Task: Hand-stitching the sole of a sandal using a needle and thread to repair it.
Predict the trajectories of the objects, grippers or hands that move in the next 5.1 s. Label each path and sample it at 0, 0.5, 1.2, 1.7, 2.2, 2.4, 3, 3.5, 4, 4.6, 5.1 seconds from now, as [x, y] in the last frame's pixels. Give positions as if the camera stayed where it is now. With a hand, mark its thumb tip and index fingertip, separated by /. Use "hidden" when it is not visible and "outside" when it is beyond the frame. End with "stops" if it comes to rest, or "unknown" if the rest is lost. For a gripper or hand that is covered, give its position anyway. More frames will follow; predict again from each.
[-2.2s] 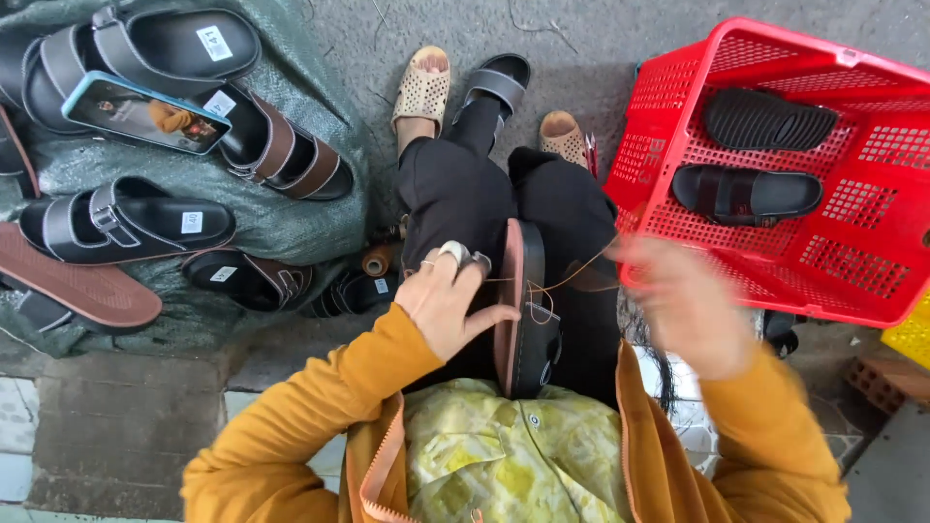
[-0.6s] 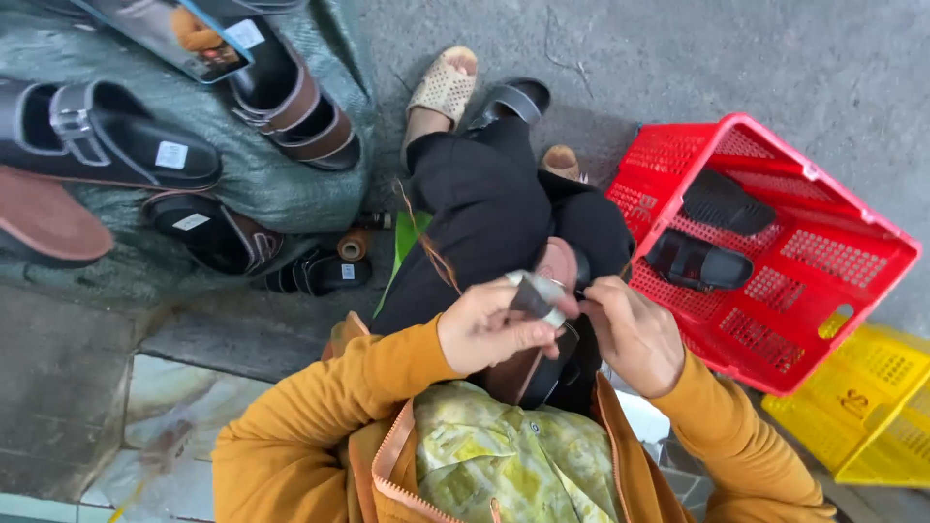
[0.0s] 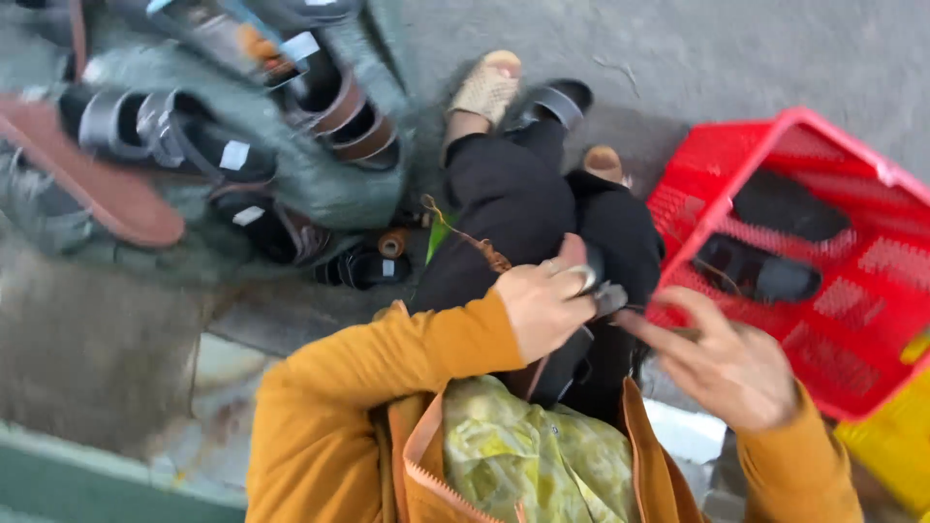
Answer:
black sandal with reddish-brown sole: [559, 356] [587, 320] [579, 311] [573, 317] [560, 326] [560, 330] [580, 323] [587, 324] [579, 326] [583, 323] [575, 353]
wooden-handled stitching awl: [639, 312] [632, 303] [621, 289] [605, 284] [588, 279] [606, 296] [618, 301] [615, 314] [635, 308] [629, 284] [596, 289]
brown stitching thread: [487, 253] [647, 272] [571, 206] [494, 207] [460, 268] [457, 267] [493, 250] [498, 255] [667, 242] [571, 246] [481, 235]
left hand: [592, 313]/[615, 297] [586, 335]/[561, 297] [565, 97]/[555, 112] [601, 300]/[586, 244] [568, 296]/[562, 257] [582, 300]/[581, 259] [580, 317]/[570, 319] [591, 315]/[566, 327] [569, 261]/[560, 288] [575, 185]/[585, 151] [606, 336]/[606, 263]

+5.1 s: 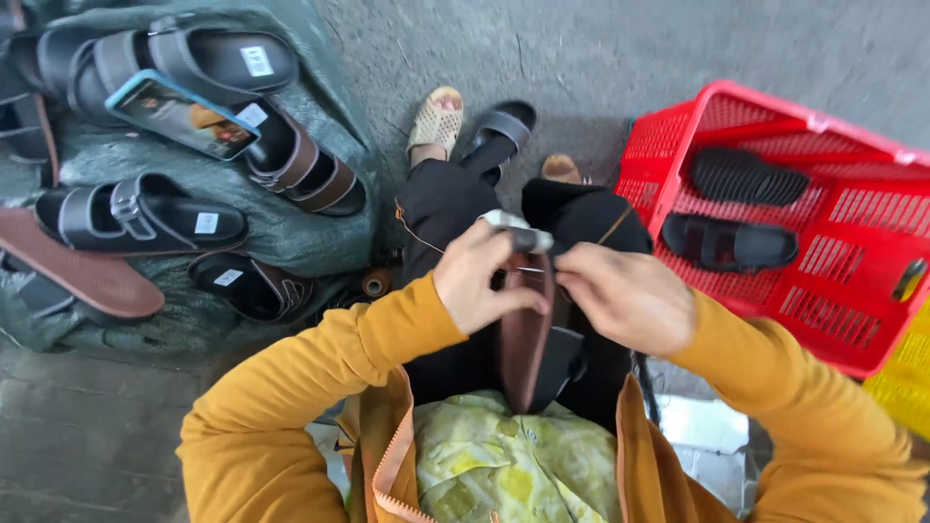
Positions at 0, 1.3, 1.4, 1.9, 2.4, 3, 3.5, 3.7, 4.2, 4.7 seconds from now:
black sandal with reddish-brown sole: [533, 334] [537, 353] [543, 353] [550, 352] [543, 352] [541, 346] [542, 345] [538, 341] [544, 340] [553, 343]
wooden-handled stitching awl: [543, 272] [547, 359] [560, 360] [595, 371] [631, 358] [575, 352] [563, 342] [558, 338] [552, 345] [618, 381]
brown stitching thread: [421, 240] [420, 364] [427, 370] [468, 358] [589, 349] [520, 281] [459, 274] [434, 298] [436, 350] [468, 342]
left hand: [555, 310]/[542, 243] [528, 361]/[516, 336] [539, 379]/[531, 355] [562, 403]/[546, 408] [544, 389]/[517, 346] [514, 279]/[486, 258] [558, 373]/[548, 321] [547, 373]/[526, 332] [538, 359]/[528, 325] [571, 385]/[558, 390]
right hand: [568, 281]/[561, 270] [558, 371]/[560, 362] [581, 372]/[570, 362] [605, 381]/[588, 371] [657, 401]/[650, 336] [590, 358]/[572, 339] [585, 349]/[575, 325] [579, 347]/[576, 329] [571, 363]/[565, 349] [625, 391]/[595, 376]

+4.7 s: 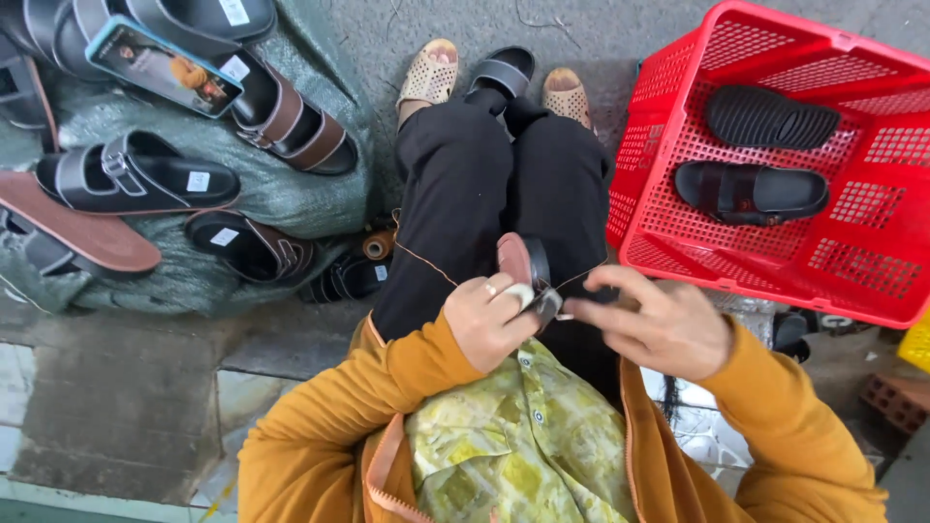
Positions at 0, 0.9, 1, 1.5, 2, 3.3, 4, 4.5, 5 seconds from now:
black sandal with reddish-brown sole: [523, 267] [513, 293] [517, 279] [516, 271] [487, 251] [519, 287] [506, 280] [515, 279] [509, 272]
wooden-handled stitching awl: [596, 309] [564, 283] [561, 280] [543, 265] hidden [591, 350] [583, 320] [562, 318] [748, 241]
brown stitching thread: [436, 270] [428, 235] [427, 231] [422, 212] [374, 270] [440, 307] [536, 324] [435, 297] [562, 302]
left hand: [541, 308]/[530, 317] [523, 249]/[509, 285] [508, 192]/[486, 236] [522, 293]/[507, 241] [525, 351]/[500, 311] [530, 348]/[515, 352] [499, 363]/[481, 372] [535, 344]/[516, 357] [499, 332]/[471, 316]
right hand: [605, 321]/[571, 304] [572, 282]/[549, 273] [564, 271]/[543, 263] [578, 266]/[545, 264] [560, 322]/[551, 302] [597, 357]/[565, 339] [613, 333]/[605, 326] [582, 320]/[574, 313] [773, 258]/[768, 239]

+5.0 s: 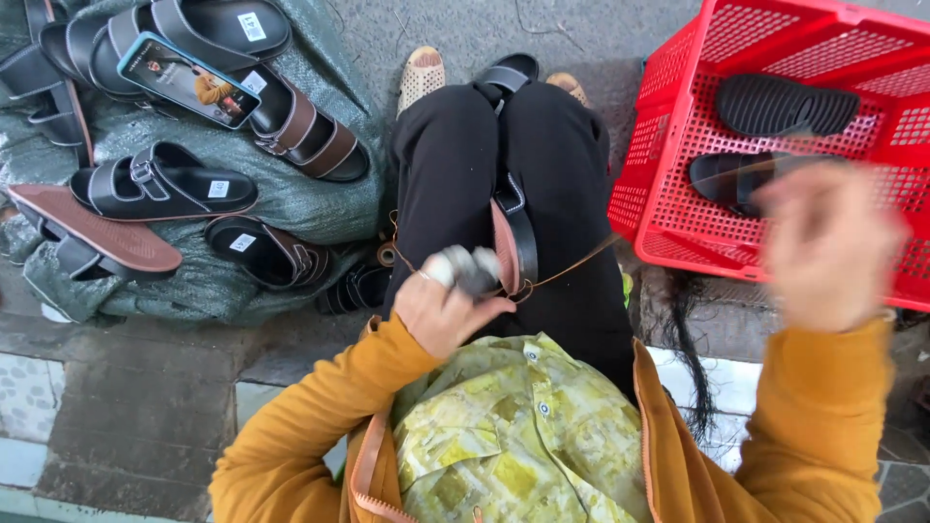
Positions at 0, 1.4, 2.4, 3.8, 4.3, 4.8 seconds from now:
wooden-handled stitching awl: [763, 189] hidden [607, 283] hidden [596, 288] [587, 273]
brown stitching thread: [570, 267] [411, 236] [421, 266] [534, 286] [551, 302] [549, 288]
left hand: [505, 303]/[477, 287] [529, 285]/[511, 251] [531, 286]/[541, 281] [531, 293]/[518, 272] [543, 282]/[533, 281] [537, 288]/[517, 306]
right hand: [792, 203]/[784, 183] [568, 275]/[537, 253] [610, 298]/[573, 288] [560, 326]/[549, 325] [563, 292]/[562, 279] [555, 269]/[555, 262]

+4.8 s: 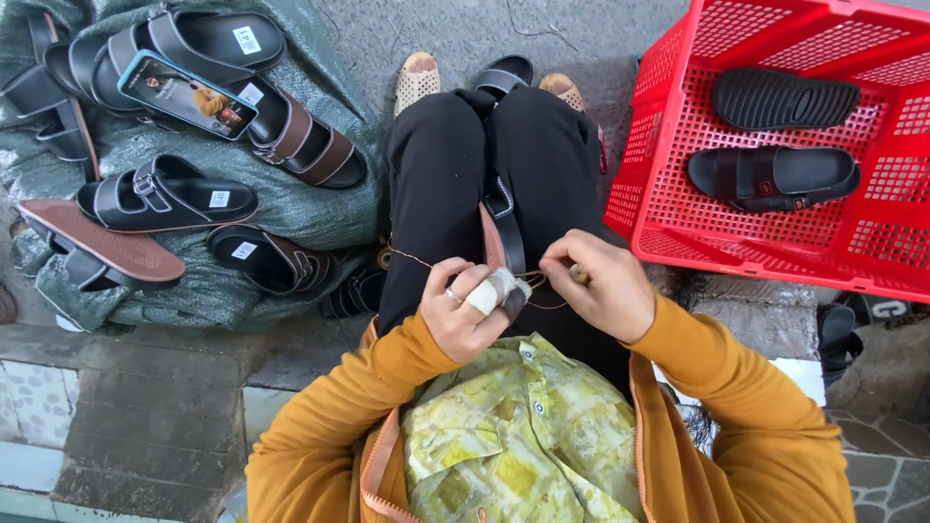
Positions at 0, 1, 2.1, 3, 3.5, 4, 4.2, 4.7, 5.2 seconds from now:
black sandal with reddish-brown sole: [501, 230] [499, 237] [497, 264] [503, 240] [495, 241] [483, 251] [489, 256] stops
wooden-handled stitching awl: [575, 272] [541, 286] [533, 322] [546, 279] [546, 284] [517, 297] [497, 300] [496, 300] [558, 332]
brown stitching thread: [538, 288] [436, 268] [516, 325] [531, 294] [564, 243] [537, 263] [400, 273] [391, 305] [536, 297]
left hand: [523, 288]/[505, 306] [492, 305]/[484, 327] [475, 319]/[480, 328] [519, 311]/[482, 235] [504, 307]/[472, 252] [495, 318]/[477, 268] [503, 320]/[482, 278] [484, 309]/[476, 283] [500, 330]/[495, 342]
right hand: [544, 268]/[544, 262] [564, 287]/[544, 273] [540, 314]/[521, 293] [558, 283]/[540, 257] [544, 292]/[508, 277] [544, 307]/[505, 288] [529, 316]/[512, 297] [512, 317]/[509, 300] [569, 336]/[538, 321]

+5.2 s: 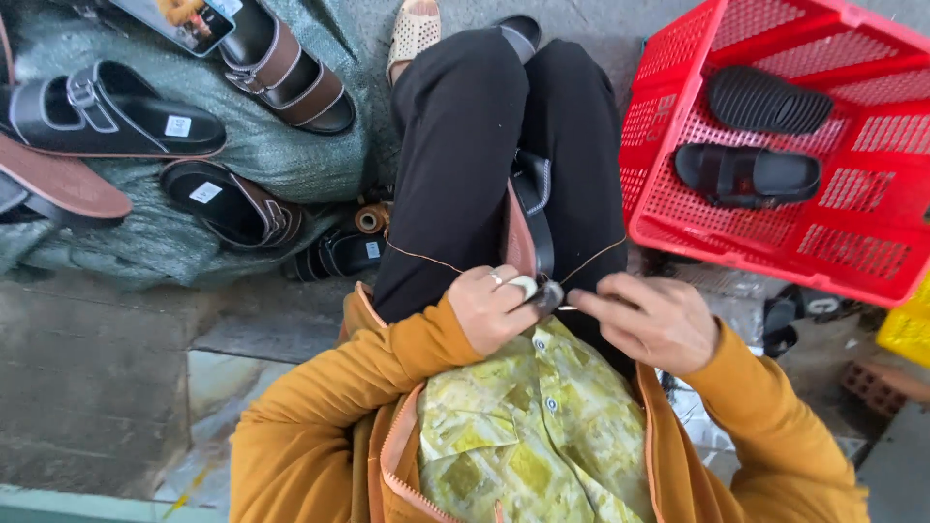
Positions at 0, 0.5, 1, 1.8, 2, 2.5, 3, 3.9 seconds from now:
black sandal with reddish-brown sole: [529, 221] [526, 221] [533, 226] [531, 253] [540, 254] [527, 249] [538, 250] [524, 228]
wooden-handled stitching awl: [596, 305] [563, 295] [557, 280] [557, 321] [588, 378] [552, 328] [549, 318] [561, 300]
brown stitching thread: [578, 267] [428, 262] [431, 263] [433, 298] [425, 301] [524, 318] [541, 325] [426, 242]
left hand: [541, 299]/[528, 312] [549, 306]/[528, 305] [533, 324]/[517, 323] [521, 357]/[505, 355] [529, 359]/[497, 350] [503, 317]/[488, 323] [477, 268]/[507, 276] [541, 331]/[520, 241]
right hand: [607, 310]/[576, 292] [581, 301]/[577, 292] [587, 288]/[573, 276] [531, 327]/[536, 326] [594, 337]/[590, 338] [557, 318]/[537, 295] [566, 309]/[556, 296] [533, 300]/[533, 249]

